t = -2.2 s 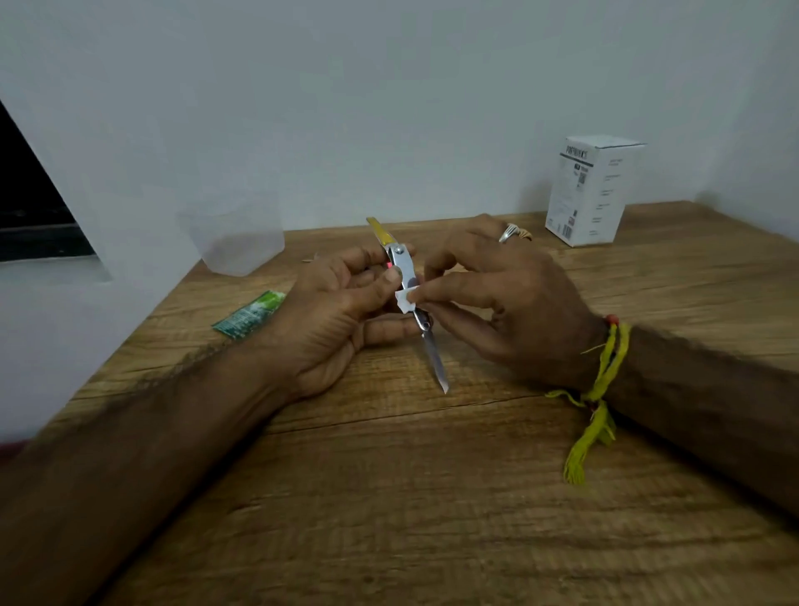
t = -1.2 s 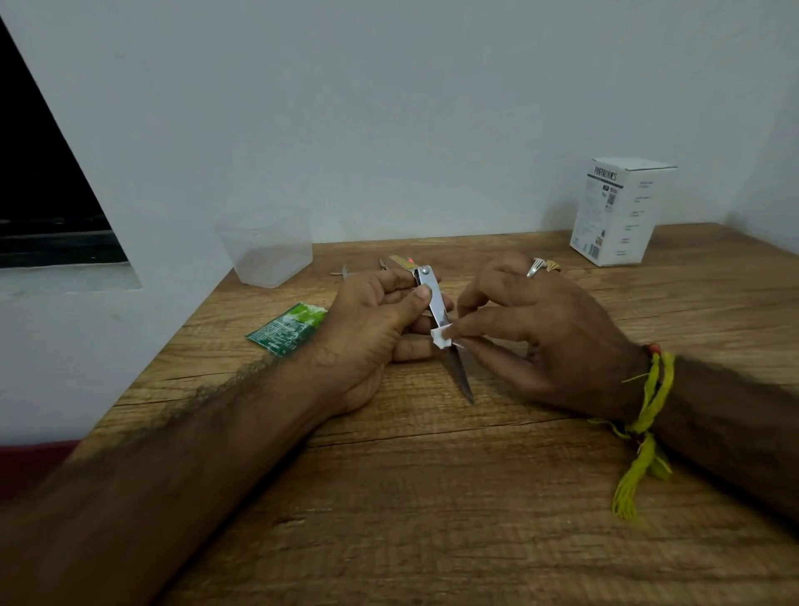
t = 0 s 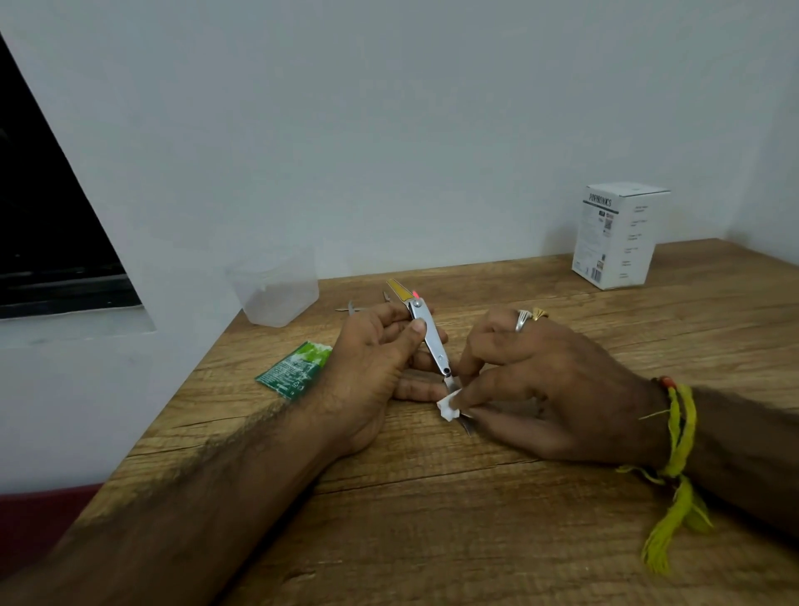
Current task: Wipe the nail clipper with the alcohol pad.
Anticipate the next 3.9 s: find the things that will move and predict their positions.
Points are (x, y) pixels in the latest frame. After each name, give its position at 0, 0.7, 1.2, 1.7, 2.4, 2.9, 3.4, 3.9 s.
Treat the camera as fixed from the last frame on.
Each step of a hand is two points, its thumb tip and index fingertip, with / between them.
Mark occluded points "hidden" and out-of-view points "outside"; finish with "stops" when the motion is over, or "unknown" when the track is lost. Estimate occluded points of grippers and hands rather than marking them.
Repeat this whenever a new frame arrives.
silver and yellow nail clipper: (432, 337) (434, 339) (432, 340) (425, 338) (418, 340) (413, 342) (443, 358) (476, 340)
white alcohol pad: (449, 406) (444, 397) (448, 420) (458, 431) (484, 286) (470, 303) (483, 286) (498, 268)
left hand: (422, 321)/(431, 312) (425, 324)/(437, 317) (423, 323)/(435, 320) (417, 319)/(429, 315) (427, 320)/(449, 299) (431, 310)/(446, 329) (453, 323)/(479, 340) (470, 365)/(487, 356)
right hand: (464, 406)/(454, 399) (462, 396)/(453, 390) (466, 436)/(456, 428) (473, 434)/(463, 427) (498, 297)/(492, 290) (485, 312)/(477, 306) (493, 284)/(488, 277) (506, 268)/(501, 259)

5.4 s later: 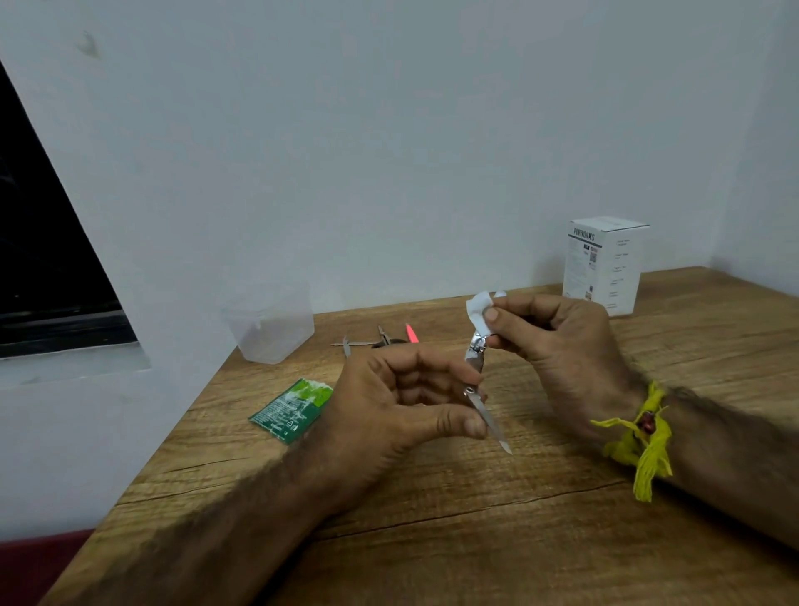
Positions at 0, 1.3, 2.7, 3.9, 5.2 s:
silver and yellow nail clipper: (476, 360) (446, 341) (441, 395) (425, 360) (429, 365)
white alcohol pad: (481, 311) (488, 302) (466, 311) (464, 322) (456, 332)
left hand: (483, 435)/(476, 387) (438, 347)/(426, 332) (450, 389)/(460, 390) (428, 356)/(421, 346) (438, 365)/(428, 348)
right hand: (489, 316)/(487, 301) (493, 303)/(495, 294) (475, 314)/(472, 300) (470, 329)/(460, 316) (466, 331)/(457, 326)

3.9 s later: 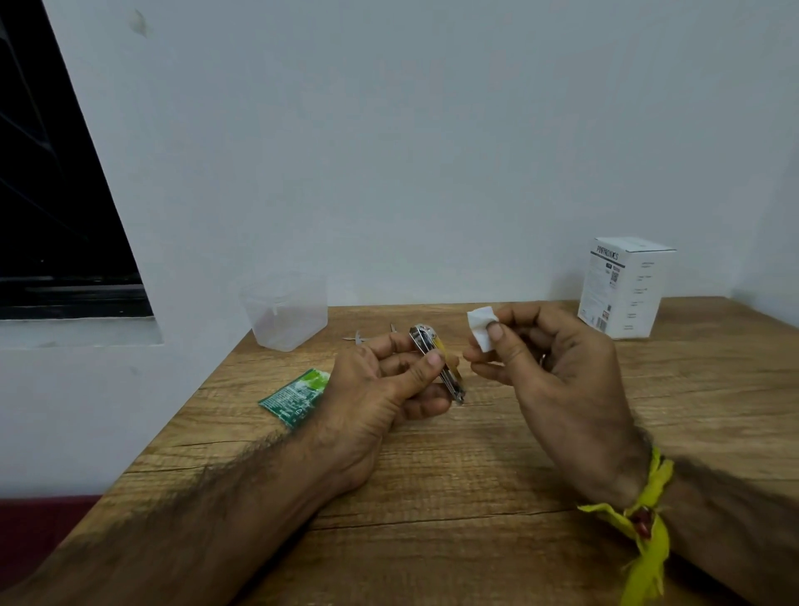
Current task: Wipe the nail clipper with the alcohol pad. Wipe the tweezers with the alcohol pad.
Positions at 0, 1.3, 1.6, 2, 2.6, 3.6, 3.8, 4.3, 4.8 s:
silver and yellow nail clipper: (438, 362) (440, 367) (433, 374) (358, 373) (337, 340) (277, 334) stops
white alcohol pad: (483, 327) (472, 337) (456, 343) (402, 329) (386, 337) (413, 322) (429, 317) stops
silver tweezers: (358, 340) (358, 340) (358, 340) (358, 340) (358, 340) (358, 340) (358, 340) (360, 362) (392, 342)
left hand: (443, 358)/(436, 348) (451, 368)/(441, 351) (441, 382)/(434, 349) (359, 373)/(346, 352) (322, 343)/(323, 322) (285, 287)/(275, 271) (293, 272)/(279, 263) (371, 344)/(348, 335) (386, 336)/(391, 336)
right hand: (488, 335)/(480, 321) (482, 338)/(473, 331) (467, 348)/(457, 345) (406, 321)/(401, 320) (395, 333)/(386, 324) (422, 318)/(418, 316) (438, 306)/(436, 310) stops

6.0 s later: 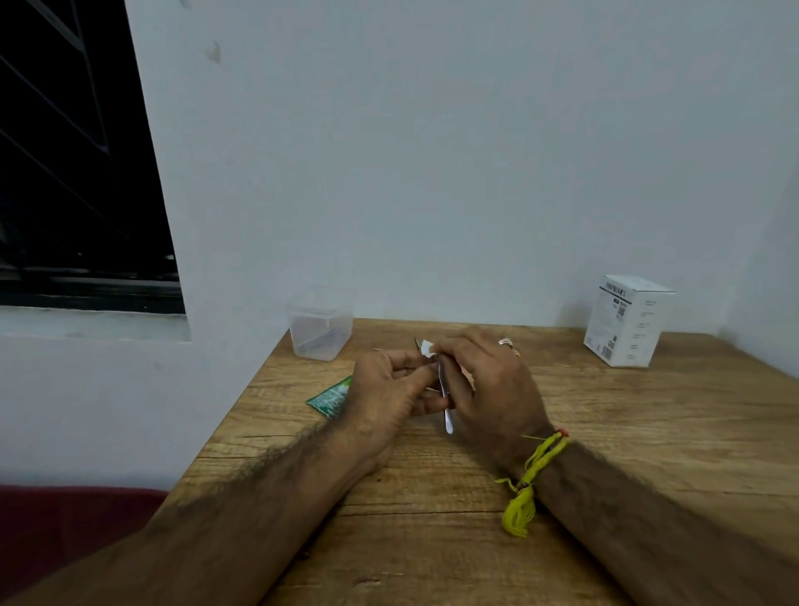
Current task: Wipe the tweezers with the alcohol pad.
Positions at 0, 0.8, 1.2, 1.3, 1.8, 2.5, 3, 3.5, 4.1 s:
white alcohol pad: (427, 349) (430, 359) (440, 365) (441, 364) (440, 371) (439, 380) (441, 385) stops
right hand: (445, 356)/(433, 351) (449, 364)/(438, 358) (459, 366)/(445, 359) (458, 367)/(444, 361) (460, 376)/(445, 367) (457, 380)/(444, 374) (464, 386)/(448, 382) (461, 392)/(446, 387) (460, 391)/(448, 388)

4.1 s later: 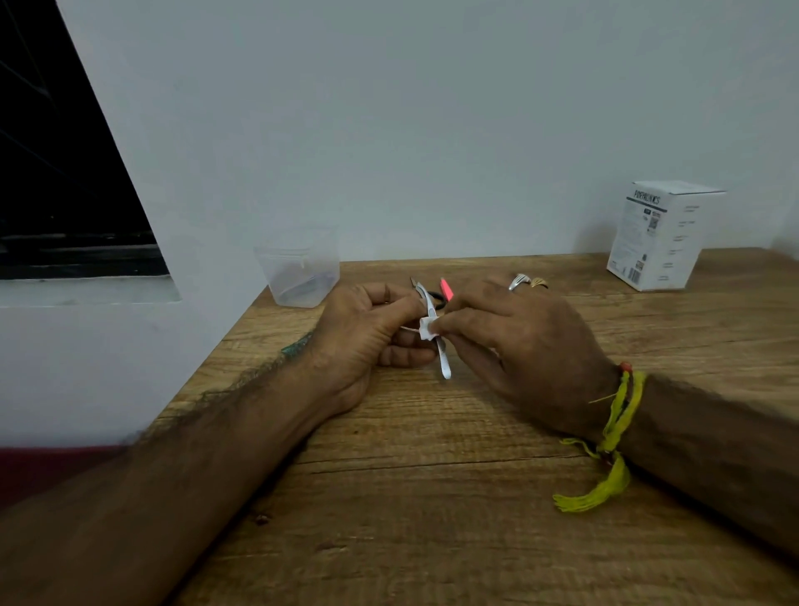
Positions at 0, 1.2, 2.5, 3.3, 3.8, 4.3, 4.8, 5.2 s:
white alcohol pad: (428, 327) (428, 341) (436, 365) (436, 332) (494, 265) (440, 292) stops
silver tweezers: (437, 335) (430, 326) (419, 319) (447, 304) (467, 338) (462, 341) stops
left hand: (430, 309)/(430, 314) (422, 308)/(424, 307) (413, 293)/(413, 296) (436, 290)/(430, 296) (453, 315)/(458, 317) (451, 319)/(456, 319) (448, 318)/(453, 316) (446, 321)/(449, 316)
right hand: (451, 327)/(438, 326) (447, 343)/(437, 340) (457, 347)/(443, 343) (445, 332)/(433, 328) (502, 267)/(497, 253) (461, 300)/(451, 287) stops

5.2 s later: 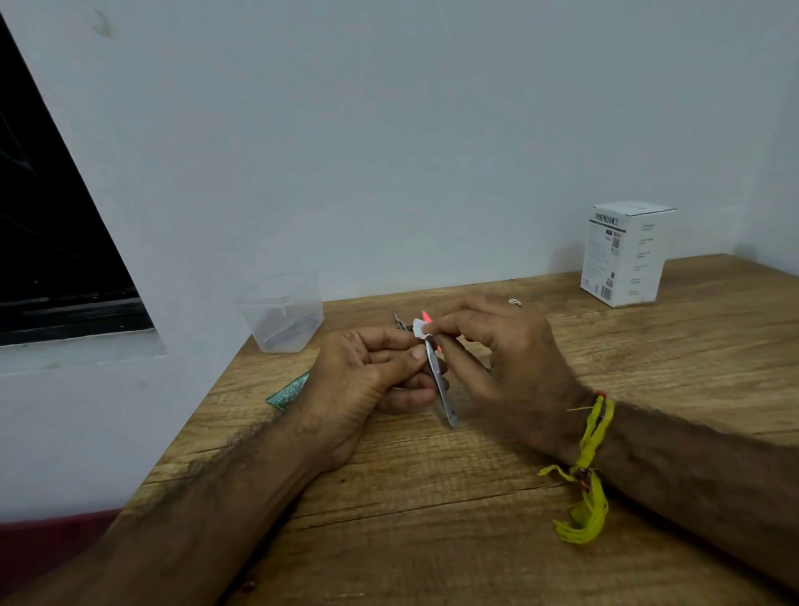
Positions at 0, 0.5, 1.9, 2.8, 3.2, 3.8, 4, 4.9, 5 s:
white alcohol pad: (421, 329) (420, 334) (418, 363) (417, 373) (415, 380) (426, 396) (428, 403) (429, 426) (435, 427)
right hand: (439, 336)/(426, 329) (437, 342)/(425, 334) (435, 361)/(416, 355) (437, 375)/(420, 368) (434, 383)/(420, 377) (437, 399)/(429, 391) (443, 404)/(430, 399) (451, 429)/(433, 436) (454, 427)/(438, 435)

